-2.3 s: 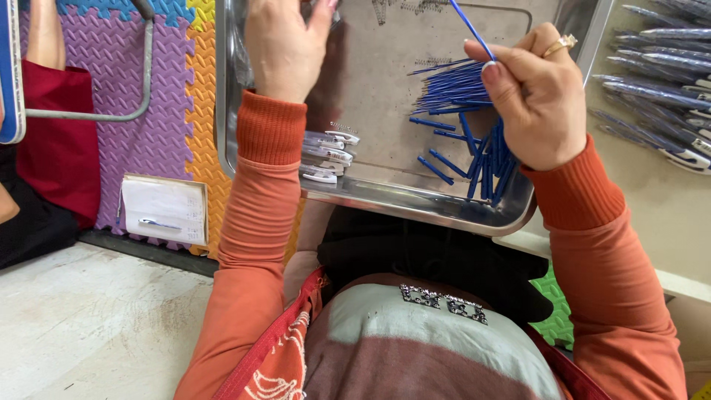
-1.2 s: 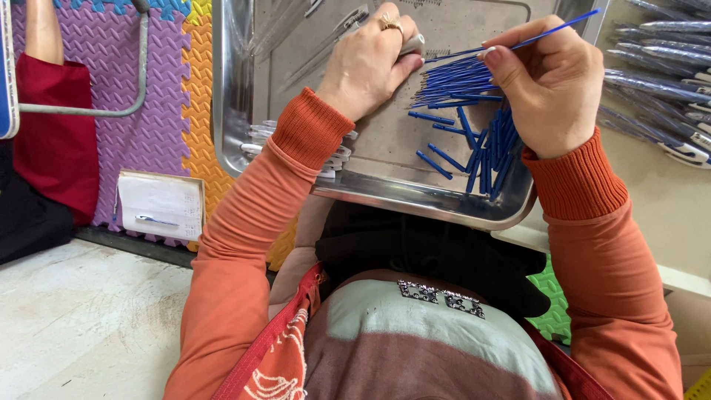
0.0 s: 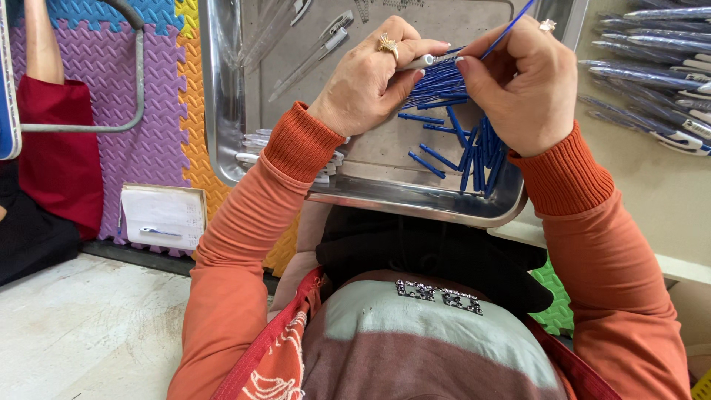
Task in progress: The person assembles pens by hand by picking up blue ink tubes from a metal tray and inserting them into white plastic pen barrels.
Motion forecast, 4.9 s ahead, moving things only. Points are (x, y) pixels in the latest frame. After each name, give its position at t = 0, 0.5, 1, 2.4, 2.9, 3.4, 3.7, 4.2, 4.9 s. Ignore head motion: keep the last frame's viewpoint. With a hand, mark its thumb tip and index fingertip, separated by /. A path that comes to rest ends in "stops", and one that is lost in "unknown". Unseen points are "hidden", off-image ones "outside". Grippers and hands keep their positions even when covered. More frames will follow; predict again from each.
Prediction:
clear pen barrel with white clip: (414, 63) (418, 68) (420, 71) (439, 70) (441, 62) (432, 73) (432, 71) (427, 72) (408, 30)
blue ink tube: (505, 30) (500, 32) (480, 49) (520, 40) (542, 26) (526, 20) (508, 24) hidden hidden
left hand: (420, 68)/(444, 44) (421, 72)/(448, 42) (427, 78)/(453, 42) (434, 85)/(441, 61) (417, 62)/(449, 43) (420, 73)/(448, 47) (421, 73)/(450, 51) (420, 72)/(447, 49) (395, 35)/(418, 9)
right hand: (468, 61)/(472, 60) (464, 63)/(469, 64) (451, 67)/(452, 64) (479, 54)/(471, 49) (498, 40)/(494, 31) (481, 40)/outside (475, 43)/outside (469, 66)/outside (435, 123)/(442, 114)

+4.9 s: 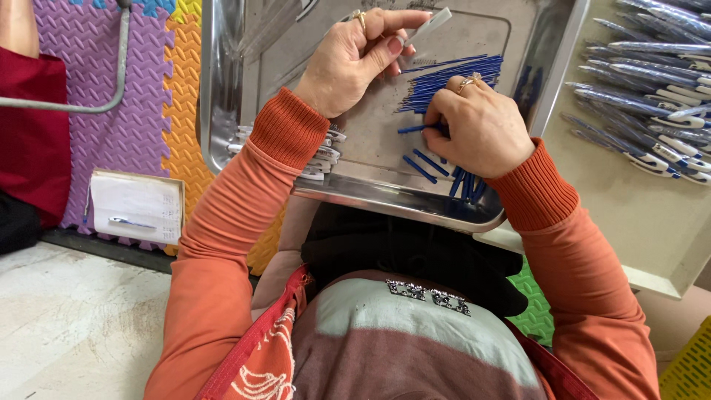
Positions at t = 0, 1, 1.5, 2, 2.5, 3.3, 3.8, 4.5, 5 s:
clear pen barrel with white clip: (413, 38) (420, 73) (421, 77) (428, 77) (433, 78) (430, 80) outside hidden hidden
blue pen plunger: (420, 128) (478, 60) (483, 56) (474, 61) (484, 56) hidden hidden hidden hidden
clear pen barrel with white clip: (291, 73) (291, 73) (291, 73) (291, 73) (291, 73) (291, 73) (291, 73) (291, 73) (325, 25)
left hand: (400, 41)/(424, 19) (412, 73)/(438, 62) (414, 79)/(439, 67) (421, 80)/(446, 64) (421, 80)/(443, 75) (422, 86)/(444, 81) (399, 48)/(414, 40) outside (336, 25)/(321, 24)
right hand: (428, 130)/(436, 122) (499, 56)/(487, 45) (496, 48)/(507, 46) (475, 56)/(489, 62) (483, 47)/(491, 51) (481, 57)/(486, 56) outside (678, 15)/outside (637, 15)/outside

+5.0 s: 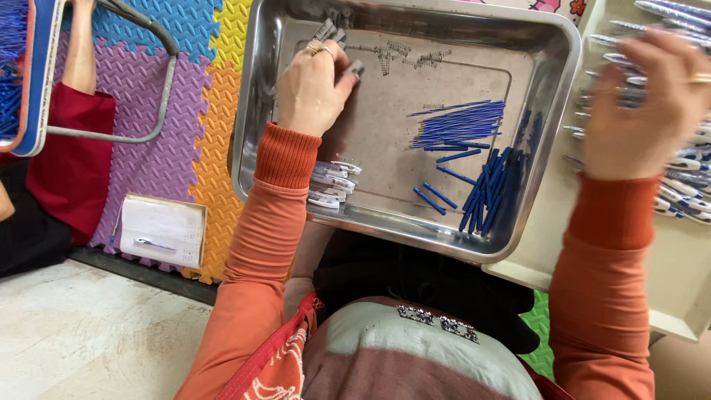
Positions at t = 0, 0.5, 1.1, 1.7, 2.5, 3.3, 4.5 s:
clear pen barrel with white clip: (349, 74) (397, 83) (421, 91) (425, 99) (413, 93) (416, 104) (412, 97)
left hand: (357, 73)/(344, 72) (400, 78)/(405, 77) (416, 97)/(426, 85) (417, 100)/(433, 92) (408, 86)/(417, 93) (415, 101)/(425, 104) (411, 94)/(424, 96)
right hand: (622, 71)/(624, 45) (450, 71)/(457, 64) (460, 94)/(452, 91) (462, 94)/(460, 89) (475, 101)/(477, 99) (460, 83)/(460, 92) (460, 99)/(463, 94)

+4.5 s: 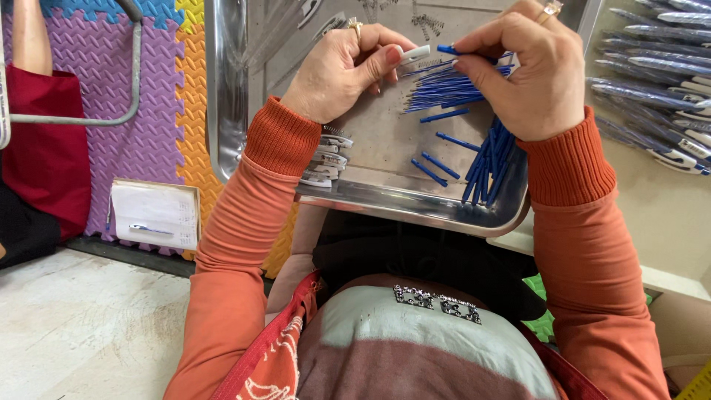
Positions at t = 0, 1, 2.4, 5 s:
clear pen barrel with white clip: (402, 59) (418, 63) (413, 72) (430, 55)
blue pen plunger: (455, 51) (466, 40) (449, 59) (482, 28)
left hand: (403, 53)/(418, 54) (412, 56)/(410, 87) (412, 64)/(400, 97) (407, 68)/(430, 56)
right hand: (460, 55)/(465, 48) (485, 21)/(492, 20) (453, 49)/(448, 52) (524, 2)/(502, 22)

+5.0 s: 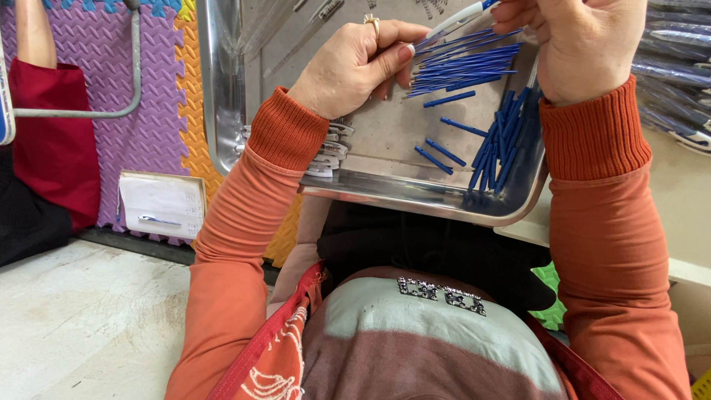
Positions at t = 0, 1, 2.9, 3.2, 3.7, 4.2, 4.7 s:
clear pen barrel with white clip: (308, 28) (308, 28) (308, 28) (308, 28) (363, 7) (397, 36) (406, 48)
left hand: (409, 51)/(434, 36) (416, 54)/(436, 40) outside outside (368, 13)/(357, 14) (398, 39)/(393, 38) (405, 51)/(400, 47)
right hand: outside outside/(485, 14) unknown

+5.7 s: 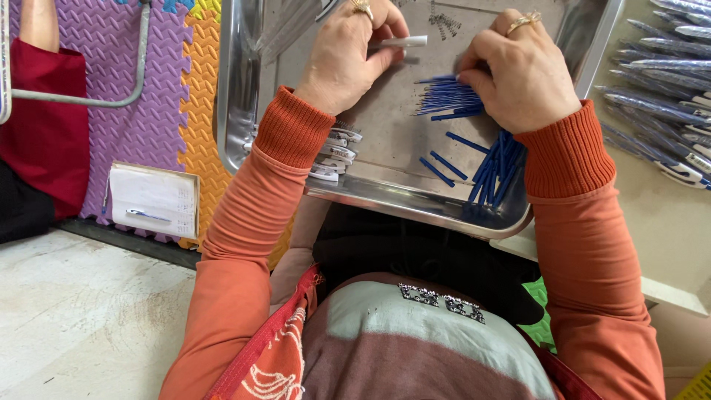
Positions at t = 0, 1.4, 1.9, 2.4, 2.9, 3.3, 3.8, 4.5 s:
clear pen barrel with white clip: (391, 43) hidden (397, 37) (404, 48) (415, 60) (423, 56) (457, 36) (454, 39)
blue pen plunger: (454, 114) (454, 114) (447, 122) (464, 50) (465, 55) (476, 43) (521, 12) (520, 15)
left hand: (403, 53)/(400, 41) (394, 21)/(385, 11) (411, 45)/(406, 34) (422, 57)/(414, 44) (435, 67)/(429, 58) (445, 62)/(437, 49) (428, 52)/(448, 35) (423, 58)/(446, 38)
right hand: (463, 72)/(468, 67) (457, 92)/(471, 89) (454, 127)/(461, 124) (481, 62)/(480, 58) (478, 38)/(481, 37) (479, 34)/(483, 37) outside/(523, 14) (517, 7)/(511, 5)

